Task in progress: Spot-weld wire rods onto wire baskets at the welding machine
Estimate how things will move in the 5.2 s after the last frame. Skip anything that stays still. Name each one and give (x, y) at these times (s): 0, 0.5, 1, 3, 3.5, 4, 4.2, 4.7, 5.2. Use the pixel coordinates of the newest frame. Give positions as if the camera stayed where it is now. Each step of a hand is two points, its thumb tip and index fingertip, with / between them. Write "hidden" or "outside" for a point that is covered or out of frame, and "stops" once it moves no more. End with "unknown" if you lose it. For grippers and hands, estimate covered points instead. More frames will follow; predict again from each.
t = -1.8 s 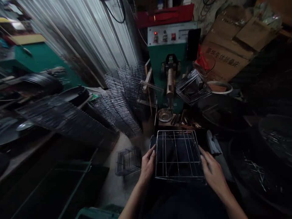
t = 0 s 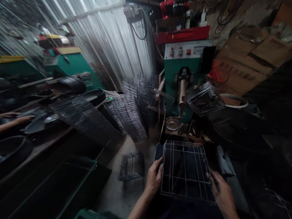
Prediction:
wire basket: (186, 170) (188, 171) (188, 170) (184, 157) (184, 166) (184, 178) (194, 175) (193, 179) (196, 183)
bent rectangular wire frame: (187, 172) (187, 172) (186, 172) hidden hidden hidden hidden (197, 187) (204, 193)
left hand: (163, 163)/(164, 157) (163, 159)/(165, 156) (161, 158)/(164, 155) (162, 197)/(166, 154) (159, 168)/(165, 132) (156, 174)/(162, 140) (160, 174)/(163, 156) (172, 205)/(173, 186) (175, 171)/(176, 157)

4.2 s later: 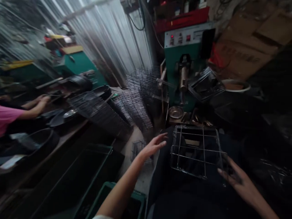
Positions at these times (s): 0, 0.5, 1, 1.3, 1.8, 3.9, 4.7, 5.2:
wire basket: (196, 151) (194, 153) (197, 155) (195, 154) (192, 155) (189, 130) (182, 135) (177, 125)
bunch of short wire rods: hidden hidden hidden hidden hidden outside outside (207, 112)
left hand: (166, 141)/(168, 132) (177, 162)/(178, 151) (179, 139)/(179, 130) (177, 138)/(179, 129) (176, 142)/(177, 132) unknown
right hand: (218, 167)/(219, 152) (229, 175)/(226, 163) (226, 150)/(225, 140) (218, 145)/(216, 137) (218, 151)/(216, 141) outside outside (203, 111)/(200, 115)

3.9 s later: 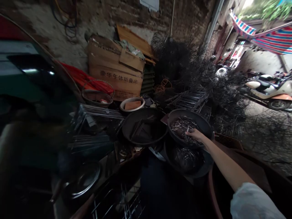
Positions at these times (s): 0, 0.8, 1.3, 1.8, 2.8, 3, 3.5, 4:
wire basket: (118, 204) outside outside outside outside outside outside outside
bunch of short wire rods: (186, 133) (195, 137) (105, 208) outside outside outside outside outside
right hand: (184, 133)/(185, 134) (188, 134)/(192, 136) outside outside outside outside outside outside

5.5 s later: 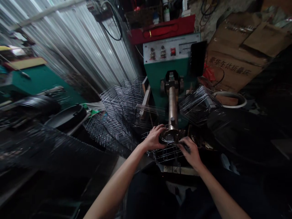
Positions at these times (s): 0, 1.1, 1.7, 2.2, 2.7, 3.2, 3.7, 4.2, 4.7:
wire basket: (165, 148) (169, 161) (192, 159) (192, 151) (190, 151) (186, 147) (184, 142) (183, 140) (183, 143)
bunch of short wire rods: (183, 146) (202, 181) (186, 169) (190, 170) (184, 162) (184, 154) (186, 147) (184, 144) (208, 158)
left hand: (164, 147)/(166, 130) (154, 175)/(148, 148) (182, 174)/(175, 155) (183, 165)/(176, 148) (183, 163)/(175, 147) (179, 153)/(171, 139) (176, 148)/(170, 133) (175, 146)/(169, 132) (171, 161)/(164, 145)
right hand: (180, 144)/(179, 146) (192, 183)/(189, 183) (189, 176)/(177, 169) (186, 164)/(176, 160) (184, 162)/(176, 160) (179, 150)/(177, 151) (180, 143)/(180, 144) (179, 142)/(178, 143) (201, 155)/(205, 153)

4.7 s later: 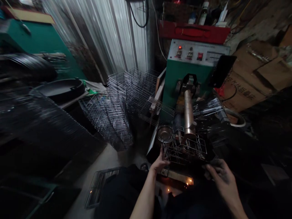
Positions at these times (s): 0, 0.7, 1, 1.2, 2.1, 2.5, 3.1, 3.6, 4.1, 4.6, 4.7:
wire basket: (183, 148) (184, 167) (194, 165) (197, 164) (198, 159) (194, 152) (188, 148) (182, 149) (178, 151) (168, 160) (168, 160)
bunch of short wire rods: (214, 168) (196, 187) (187, 173) (190, 175) (192, 169) (189, 158) (192, 150) (201, 155) (208, 174) (188, 196) (189, 193)
left hand: (169, 162)/(163, 145) (167, 180)/(165, 152) (181, 178)/(177, 156) (184, 176)/(179, 156) (184, 166)/(179, 150) (182, 157)/(177, 143) (180, 149)/(175, 135) (168, 161)/(157, 137) (165, 164)/(159, 144) (154, 171)/(149, 146) (154, 171)/(150, 146)
right hand: (207, 164)/(210, 162) (188, 186)/(183, 186) (189, 177)/(179, 169) (193, 178)/(182, 170) (190, 165)/(182, 161) (186, 155)/(184, 154) (188, 146)/(187, 148) (197, 153)/(193, 151) (205, 174)/(200, 168) (192, 199)/(181, 195) (192, 202)/(181, 196)

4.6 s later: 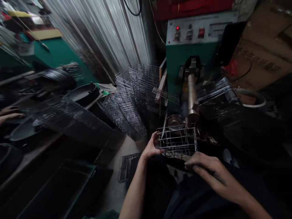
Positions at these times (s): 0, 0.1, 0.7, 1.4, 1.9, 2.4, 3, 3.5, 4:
wire basket: (177, 142) (177, 142) (175, 140) (204, 144) (206, 139) (206, 138) (202, 133) (201, 134) (197, 133)
bunch of short wire rods: (192, 164) (193, 163) (185, 167) (194, 150) (196, 148) (196, 145) (196, 136) hidden hidden
left hand: (165, 151)/(159, 132) (165, 151)/(159, 131) (161, 147)/(158, 127) (188, 154)/(184, 131) (190, 149)/(184, 126) (190, 146)/(184, 125) (189, 139)/(183, 120) stops
right hand: (195, 166)/(186, 164) (196, 169)/(186, 165) (194, 177)/(185, 173) (197, 154)/(187, 146) (196, 148)/(187, 143) (195, 145)/(187, 142) (194, 135)/(190, 132) (194, 135)/(192, 130) (193, 134)/(193, 128)

